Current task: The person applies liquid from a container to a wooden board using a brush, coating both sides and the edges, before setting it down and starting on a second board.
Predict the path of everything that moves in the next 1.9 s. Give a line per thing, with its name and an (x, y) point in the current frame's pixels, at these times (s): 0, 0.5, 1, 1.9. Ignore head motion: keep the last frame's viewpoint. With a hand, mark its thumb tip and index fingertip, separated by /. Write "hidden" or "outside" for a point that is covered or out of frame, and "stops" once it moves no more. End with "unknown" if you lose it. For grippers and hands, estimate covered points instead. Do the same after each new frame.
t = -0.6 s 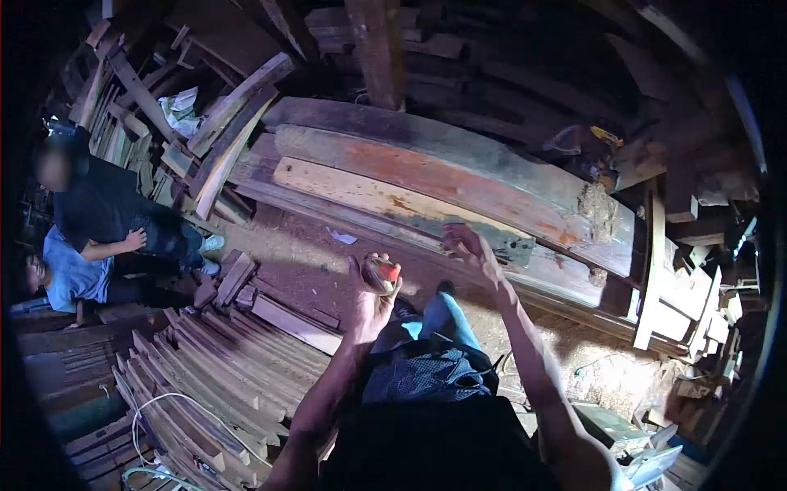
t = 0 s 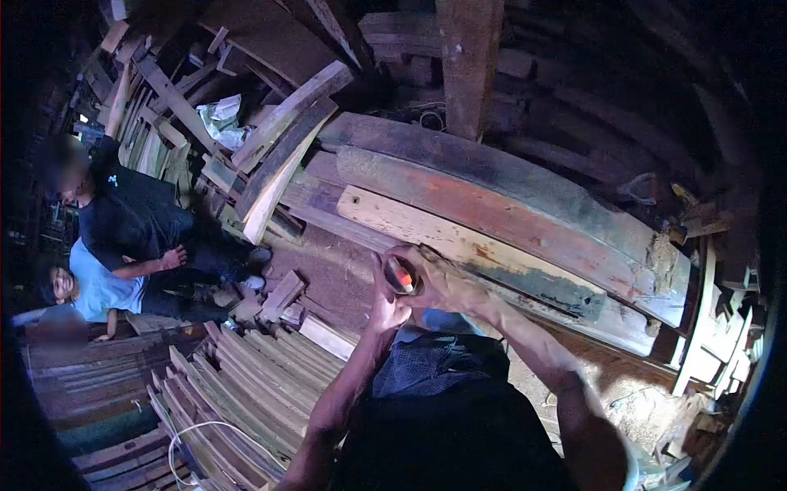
small round container with red-orange part: (401, 275) (358, 203) (337, 171) (374, 203)
dark curved wooden board with pale edge: (284, 160) (284, 160) (290, 151) (345, 151)
left hand: (368, 259)/(404, 255) (334, 187)/(371, 190) (298, 165)/(285, 153) (303, 189)/(306, 158)
right hand: (405, 305)/(402, 254) (350, 219)/(355, 187) (324, 182)/(337, 158) (357, 210)/(382, 190)

